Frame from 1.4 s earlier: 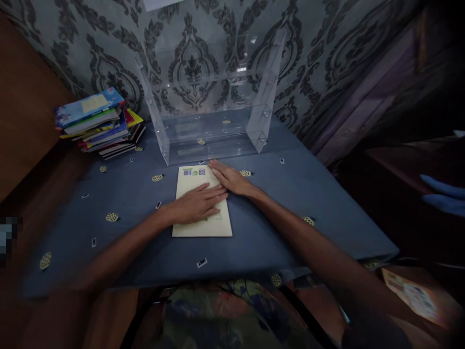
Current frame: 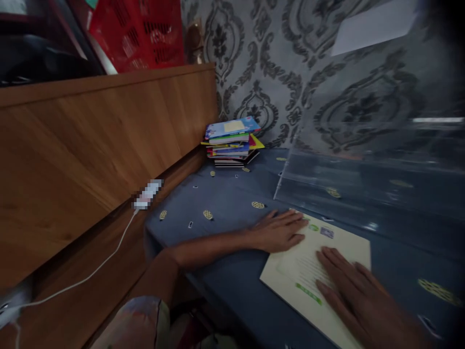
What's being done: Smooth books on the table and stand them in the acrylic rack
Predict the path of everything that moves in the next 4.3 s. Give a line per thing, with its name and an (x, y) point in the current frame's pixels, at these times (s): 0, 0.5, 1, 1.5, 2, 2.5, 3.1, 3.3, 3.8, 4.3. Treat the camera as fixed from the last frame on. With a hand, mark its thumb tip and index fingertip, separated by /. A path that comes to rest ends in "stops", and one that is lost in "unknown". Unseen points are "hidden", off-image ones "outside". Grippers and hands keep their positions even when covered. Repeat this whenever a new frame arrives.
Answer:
cream and green paperback book: (320, 269) (320, 269) (320, 269) (320, 269) (320, 269) (320, 269) (321, 299) (323, 310) outside (435, 299)
left hand: (304, 238)/(307, 223) (301, 235)/(304, 220) (299, 236)/(303, 221) (301, 255)/(308, 233) (402, 322)/(405, 285) (314, 287)/(322, 253) (305, 344)/(317, 290) outside/(314, 301) outside (398, 279)/(361, 235)
right hand: (322, 288)/(311, 253) (319, 240)/(316, 223) (321, 279)/(322, 247) outside/(328, 301) outside/(317, 316) outside/(328, 322) (317, 269)/(322, 243) (321, 317)/(330, 272) outside outside

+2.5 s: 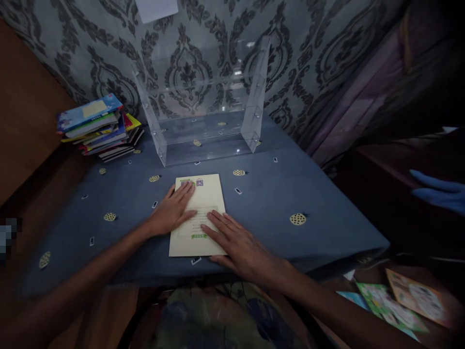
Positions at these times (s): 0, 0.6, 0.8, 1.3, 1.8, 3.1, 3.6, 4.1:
cream and green paperback book: (198, 214) (200, 215) (200, 221) (212, 258) (209, 180) outside outside (240, 9)
left hand: (196, 211)/(196, 187) (200, 247)/(197, 212) (203, 264)/(198, 219) (187, 286)/(209, 262) (192, 181)/(189, 165) outside outside (228, 3)/(217, 1)
right hand: (212, 257)/(201, 225) (196, 199)/(196, 181) (202, 225)/(199, 196) (250, 323)/(223, 270) (240, 181)/(227, 166) unknown

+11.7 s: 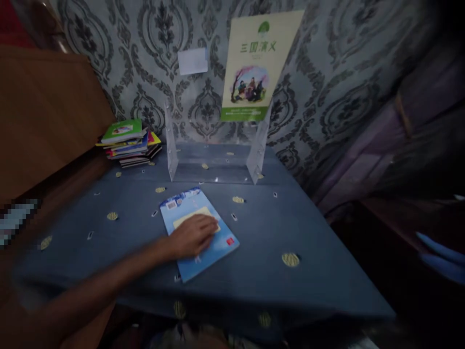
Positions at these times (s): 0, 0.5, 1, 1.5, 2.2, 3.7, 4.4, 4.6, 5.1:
glossy blue book with yellow panel: (197, 229) (203, 233) (205, 240) (211, 237) stops
left hand: (212, 238)/(219, 233) (218, 258)/(231, 242) (196, 233)/(196, 216) (203, 222)/(204, 209) (204, 213)/(201, 200) (203, 213)/(199, 199) (220, 213)/(220, 199) (229, 214)/(231, 200) (230, 211)/(233, 200)

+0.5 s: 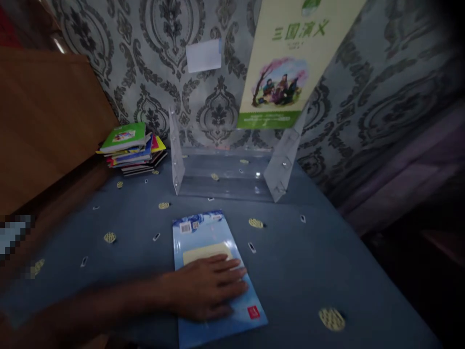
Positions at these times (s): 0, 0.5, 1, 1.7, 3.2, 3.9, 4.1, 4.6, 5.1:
glossy blue book with yellow panel: (211, 269) (213, 281) (221, 275) (223, 271) stops
left hand: (231, 311)/(246, 286) (202, 267)/(203, 243) (210, 251)/(212, 232) (212, 239)/(209, 220) (212, 239)/(206, 219) (232, 241)/(231, 221) (242, 243)/(244, 223) (244, 240)/(247, 223) (239, 234)/(244, 223)

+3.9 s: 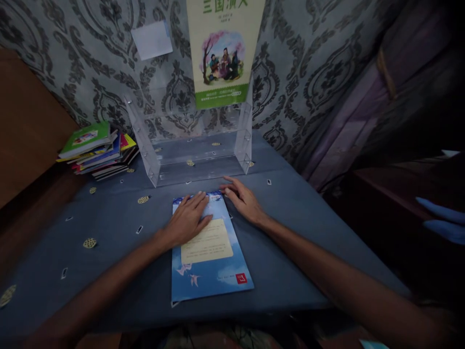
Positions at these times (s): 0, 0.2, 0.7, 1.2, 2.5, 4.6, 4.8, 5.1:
left hand: (212, 215)/(210, 199) (221, 214)/(222, 198) (222, 211)/(224, 197) (217, 207)/(222, 197) (233, 290)/(247, 251) (237, 281)/(243, 277) (243, 296)/(247, 279) (227, 244)/(236, 235)
right hand: (226, 190)/(220, 177) (227, 188)/(221, 177) (224, 191)/(217, 182) (224, 195)/(215, 189) (222, 193)/(215, 191) unknown

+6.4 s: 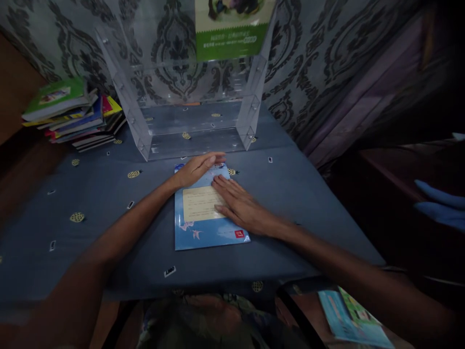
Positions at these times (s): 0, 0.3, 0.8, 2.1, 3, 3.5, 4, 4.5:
glossy blue book with yellow panel: (206, 205) (206, 205) (206, 205) (206, 205) (206, 205) (206, 205) (206, 251) (208, 276)
left hand: (217, 158)/(227, 156) (215, 156)/(225, 153) (222, 183)/(223, 161) (197, 187)/(191, 165) (197, 187)/(188, 164) (198, 189)/(189, 167) (200, 222)/(196, 190) (179, 211)/(198, 206)
right hand: (215, 208)/(208, 182) (211, 183)/(209, 161) (211, 181)/(209, 161) (212, 181)/(209, 164) (210, 187)/(214, 169) (216, 221)/(216, 189) (233, 291)/(224, 256) (266, 293)/(236, 266)

